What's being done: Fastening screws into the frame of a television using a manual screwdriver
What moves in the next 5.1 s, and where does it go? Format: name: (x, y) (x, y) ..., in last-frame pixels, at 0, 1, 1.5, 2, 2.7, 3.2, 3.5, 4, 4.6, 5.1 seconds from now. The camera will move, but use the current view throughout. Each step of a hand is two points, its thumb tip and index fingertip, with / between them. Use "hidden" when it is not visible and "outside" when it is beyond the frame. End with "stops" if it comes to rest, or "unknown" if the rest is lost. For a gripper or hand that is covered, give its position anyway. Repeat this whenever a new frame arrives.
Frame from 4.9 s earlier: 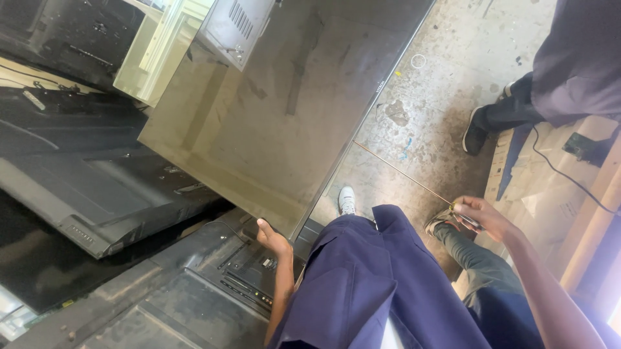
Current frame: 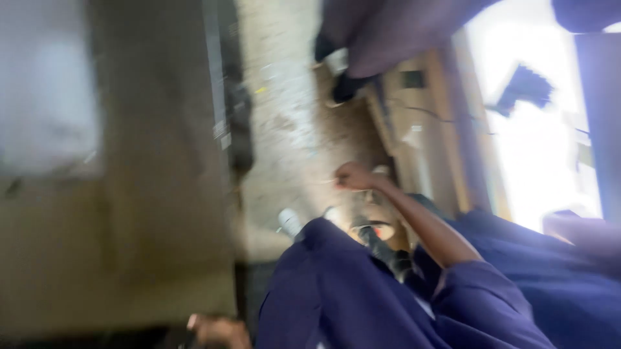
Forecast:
long screwdriver with yellow and black handle: (332, 181) hidden hidden (361, 215) (376, 179) (351, 211) (360, 226) (355, 261) (342, 273) (327, 279)
handful of small dark screws: hidden (226, 286) (228, 286) (226, 289) (231, 294) (252, 299) (260, 301) (271, 304) (265, 314) (262, 317)
small dark screw: hidden hidden hidden hidden (232, 275) (246, 269) (260, 278) (265, 286) (260, 300) (251, 297)
left hand: (194, 308)/(205, 304) (219, 287)/(204, 241) (221, 275)/(203, 244) (210, 278)/(200, 246) (222, 276)/(229, 257) (243, 274)/(246, 265) (254, 281)/(260, 277) (260, 289)/(264, 283) (254, 300)/(257, 296) (252, 301)/(250, 293)

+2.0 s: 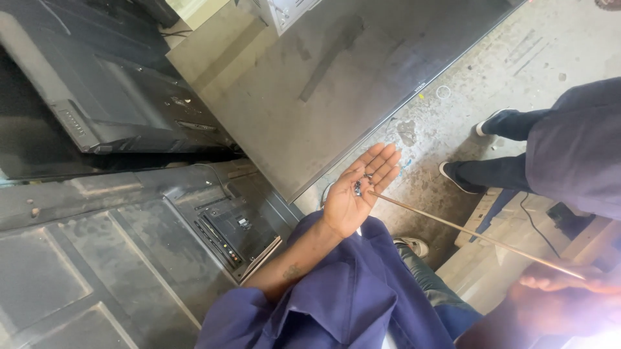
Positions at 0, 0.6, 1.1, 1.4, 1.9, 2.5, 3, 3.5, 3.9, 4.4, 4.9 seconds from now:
long screwdriver with yellow and black handle: (509, 249) (512, 242) (485, 240) (459, 256) (407, 272) (372, 269) (360, 261) (358, 258) (356, 258) stops
handful of small dark screws: (361, 186) (354, 193) (329, 212) (318, 220) (305, 229) (296, 230) (293, 230) (285, 225) stops
small dark screw: hidden (369, 183) (355, 191) (340, 206) (314, 216) (303, 219) (299, 211) (294, 207) (305, 206) stops
left hand: (363, 169)/(380, 144) (365, 177)/(380, 171) (352, 191)/(356, 188) (335, 204)/(339, 206) (310, 212)/(315, 213) (300, 214)/(303, 214) (299, 213)/(299, 207) (287, 206)/(291, 205) stops
right hand: outside (617, 292)/(606, 273) (535, 273)/(559, 264) (494, 272)/(475, 264) (420, 293)/(438, 270) (407, 299)/(414, 292) (392, 291)/(388, 283) (389, 289)/(385, 281) (388, 288)/(384, 280) stops

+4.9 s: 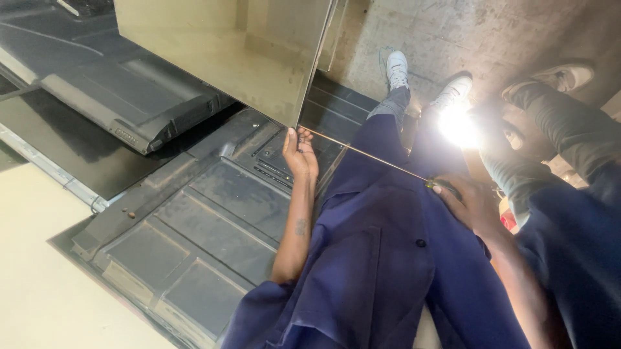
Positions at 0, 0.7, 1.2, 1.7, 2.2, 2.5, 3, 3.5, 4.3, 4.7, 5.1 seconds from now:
left hand: (291, 131)/(297, 128) (292, 126)/(300, 130) (287, 127)/(299, 143) (287, 127)/(299, 145) (304, 130)/(303, 124) (303, 129)/(302, 124) (303, 129)/(302, 125) (298, 125)/(299, 124) (307, 124)/(304, 120) (303, 127)/(301, 129) (297, 129)/(300, 132)
right hand: (433, 187)/(435, 178) (433, 193)/(433, 188) (426, 191)/(434, 198) (423, 197)/(429, 195) (425, 188)/(433, 195) (427, 187)/(431, 182) (429, 189)/(432, 190) (438, 185)/(439, 185) (432, 188)/(438, 184) (426, 195)/(437, 188) (425, 194)/(434, 185)

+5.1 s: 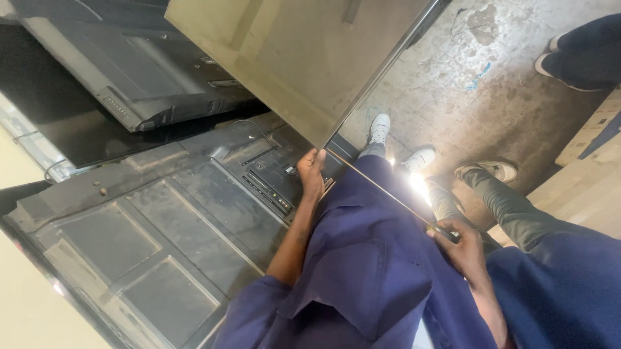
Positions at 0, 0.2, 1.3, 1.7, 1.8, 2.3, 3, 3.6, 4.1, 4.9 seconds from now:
long screwdriver with yellow and black handle: (390, 197) (390, 196) (382, 192) (385, 189) (390, 192) (393, 194) (392, 199) (390, 197) (388, 202) (523, 105)
left hand: (324, 150)/(325, 153) (323, 150)/(325, 155) (324, 150)/(321, 150) (324, 150)/(321, 158) (326, 149)/(320, 160) (324, 148)/(317, 163) (323, 150)/(320, 163) (317, 148)/(316, 167) (315, 147)/(314, 165) (351, 120)/(355, 125)
right hand: (429, 231)/(436, 226) (429, 226)/(433, 230) (442, 229)/(442, 227) (440, 225)/(441, 228) (436, 227)/(440, 224) (428, 228)/(434, 226) (430, 228)/(436, 238) (426, 234)/(430, 228) (427, 228)/(427, 245) (484, 206)/(486, 198)

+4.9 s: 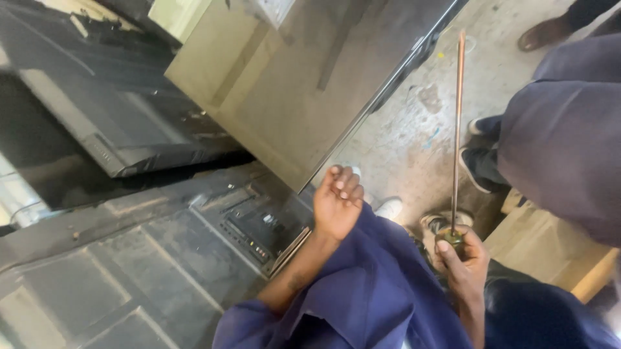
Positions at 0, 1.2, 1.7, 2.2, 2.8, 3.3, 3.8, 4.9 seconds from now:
long screwdriver with yellow and black handle: (457, 160) (461, 61) (347, 64) (329, 96) (361, 134) (358, 189) (406, 206) (426, 219)
handful of small dark screws: hidden (372, 123) (369, 124) (362, 170) (375, 203) (345, 183) (316, 162) (346, 177)
small dark screw: hidden hidden hidden hidden hidden hidden (306, 143) (347, 159)
left hand: (329, 169)/(332, 173) (358, 101)/(390, 84) (364, 99)/(397, 88) (373, 149)/(379, 153) (388, 191)/(392, 192) (353, 177)/(355, 179) (305, 141)/(308, 140) (346, 160)/(349, 159)
right hand: (439, 240)/(441, 234) (379, 134)/(387, 130) (382, 116)/(384, 111) (386, 155)/(390, 145) (411, 196)/(414, 183) (403, 222)/(401, 206) (443, 244)/(441, 226) (472, 252)/(482, 250)

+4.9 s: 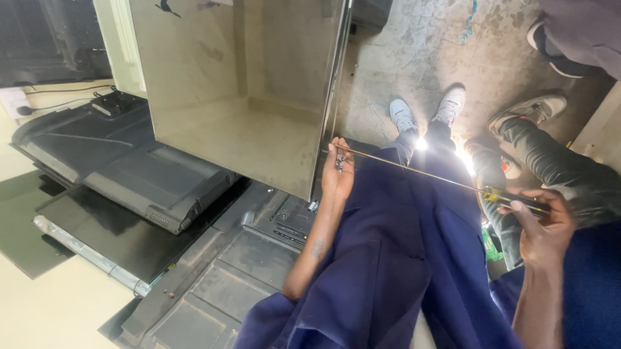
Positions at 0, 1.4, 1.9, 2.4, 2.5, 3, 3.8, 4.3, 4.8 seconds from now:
long screwdriver with yellow and black handle: (441, 179) (424, 175) (423, 176) (420, 178) (420, 178) (416, 178) (415, 181) (412, 181) (411, 178)
handful of small dark screws: (339, 163) (333, 162) (333, 163) (332, 163) (332, 164) (332, 167) stops
left hand: (330, 146)/(335, 140) (329, 150)/(327, 142) (328, 151)/(326, 143) (326, 150)/(326, 143) (325, 151)/(326, 143) (327, 167)/(337, 166) (312, 153)/(321, 169) stops
right hand: (510, 204)/(525, 198) (486, 197)/(492, 190) (481, 202)/(488, 192) (492, 193)/(487, 192) (492, 193)/(486, 191) (480, 206)/(485, 195) (481, 209)/(484, 200) (485, 201)/(476, 200) (478, 200)/(479, 205)

